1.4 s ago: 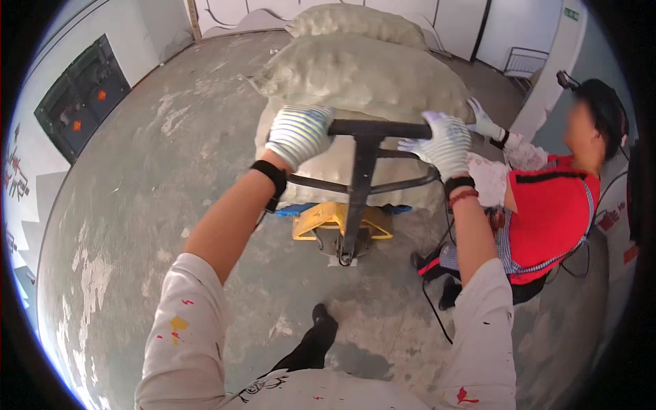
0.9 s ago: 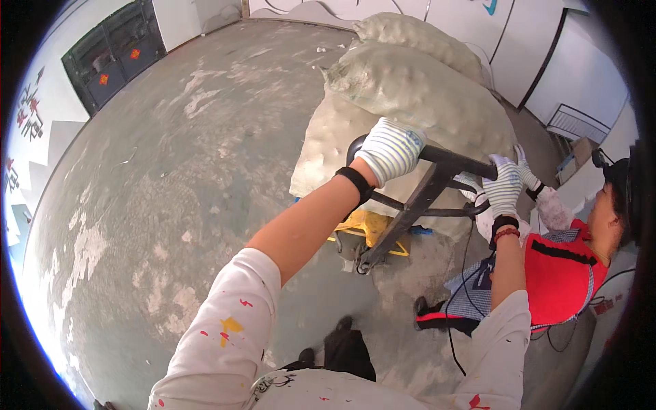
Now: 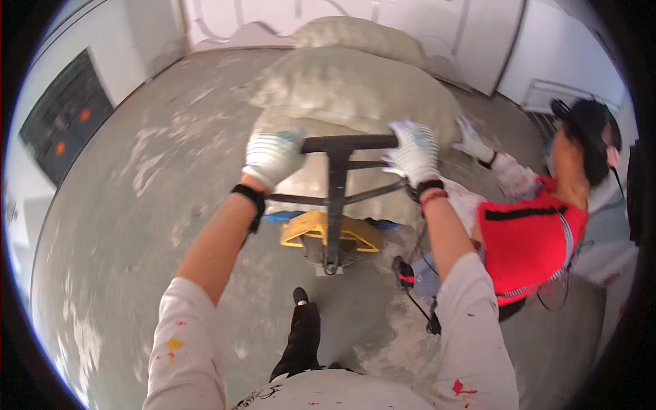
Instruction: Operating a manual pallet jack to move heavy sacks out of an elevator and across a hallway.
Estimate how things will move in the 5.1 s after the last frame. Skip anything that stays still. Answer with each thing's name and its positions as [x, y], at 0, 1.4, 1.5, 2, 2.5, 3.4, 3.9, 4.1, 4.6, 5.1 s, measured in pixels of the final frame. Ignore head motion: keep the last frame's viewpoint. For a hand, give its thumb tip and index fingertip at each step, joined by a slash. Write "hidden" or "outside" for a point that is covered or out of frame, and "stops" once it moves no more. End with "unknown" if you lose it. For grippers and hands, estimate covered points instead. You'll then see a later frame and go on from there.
yellow manual pallet jack: [330, 232] [338, 207] [314, 217] [265, 201] [284, 187] [321, 161] [328, 169] [326, 170] [307, 152] [310, 150]
blue pallet stacked with sacks: [346, 118] [354, 115] [340, 122] [314, 113] [329, 115] [355, 102] [361, 110] [356, 111] [362, 113] [362, 113]
left hand: [302, 148]/[298, 140] [305, 131]/[300, 128] [312, 133]/[309, 126] [323, 122]/[323, 123] [343, 122]/[342, 120] [325, 114]/[324, 109] [323, 113]/[321, 108] [322, 110]/[322, 104] [322, 101]/[327, 94] [321, 110]/[325, 102]
right hand: [390, 147]/[395, 127] [386, 147]/[390, 137] [389, 147]/[397, 131] [405, 142]/[407, 136] [411, 134]/[412, 130] [379, 117]/[379, 114] [377, 122]/[378, 116] [378, 123]/[379, 118] [371, 124]/[380, 117] [364, 130]/[370, 129]

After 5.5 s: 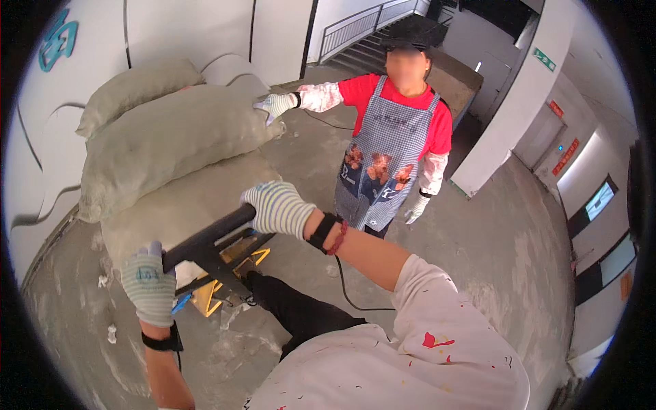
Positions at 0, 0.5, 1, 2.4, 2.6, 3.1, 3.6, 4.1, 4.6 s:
yellow manual pallet jack: [226, 279] [225, 287] [228, 284] [331, 407] outside outside outside hidden hidden
left hand: [164, 265]/[158, 251] [165, 285]/[156, 264] [183, 291]/[168, 266] outside outside outside unknown
right hand: [256, 221]/[251, 208] [265, 263]/[256, 246] [279, 247]/[270, 235] [436, 396]/[431, 392] outside outside outside unknown

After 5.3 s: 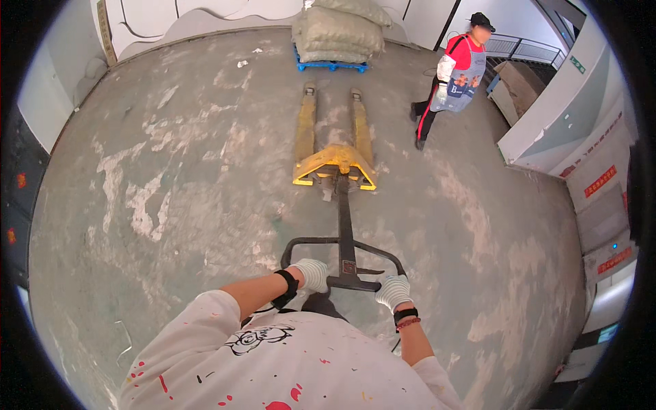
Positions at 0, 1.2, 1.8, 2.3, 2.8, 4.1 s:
yellow manual pallet jack: [336, 160] [266, 316] [159, 384] outside outside [108, 336]
left hand: [321, 288]/[317, 278] [227, 398]/[232, 389] [130, 371]/[132, 369] [99, 357]/[93, 355] [101, 372]/[94, 370] [74, 319]/[69, 312]
right hand: [380, 288]/[383, 286] outside outside outside outside [158, 298]/[151, 299]

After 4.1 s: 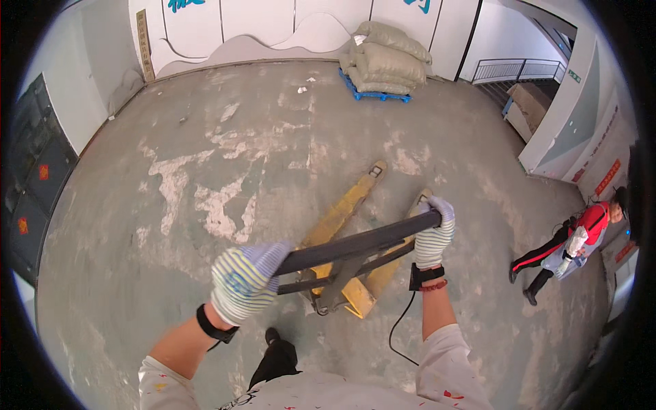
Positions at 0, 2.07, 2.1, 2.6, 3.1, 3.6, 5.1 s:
yellow manual pallet jack: [351, 273] [333, 84] [334, 84] [355, 86] [357, 87] [361, 92] [427, 123]
left hand: [271, 267]/[286, 247] [332, 63]/[339, 57] [334, 63]/[340, 57] [348, 66]/[355, 61] [358, 70]/[365, 65] [375, 74]/[380, 69] [443, 101]/[447, 99]
right hand: [425, 208]/[431, 203] [376, 86]/[380, 83] [377, 87]/[381, 83] [387, 93]/[390, 87] [386, 99]/[389, 94] [391, 102]/[395, 98] [453, 130]/[459, 128]

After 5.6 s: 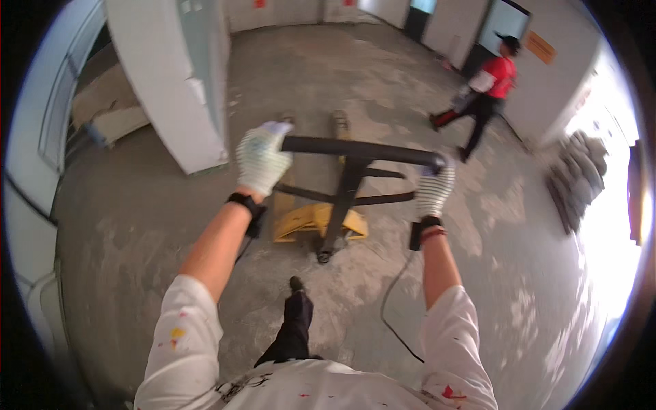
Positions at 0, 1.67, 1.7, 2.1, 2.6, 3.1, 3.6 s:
yellow manual pallet jack: [321, 218] [298, 272] [297, 271] [295, 278] [297, 301] [290, 317] [310, 350]
left hand: [283, 149]/[288, 128] [274, 240]/[271, 232] [273, 239]/[270, 231] [254, 234]/[249, 228] [229, 256]/[220, 247] [233, 276]/[218, 260] [214, 320]/[203, 309]
right hand: [431, 163]/[433, 154] [418, 201]/[421, 194] [417, 200]/[420, 194] [405, 201]/[409, 195] [377, 217]/[381, 214] [375, 227]/[382, 222] [376, 302]/[381, 295]

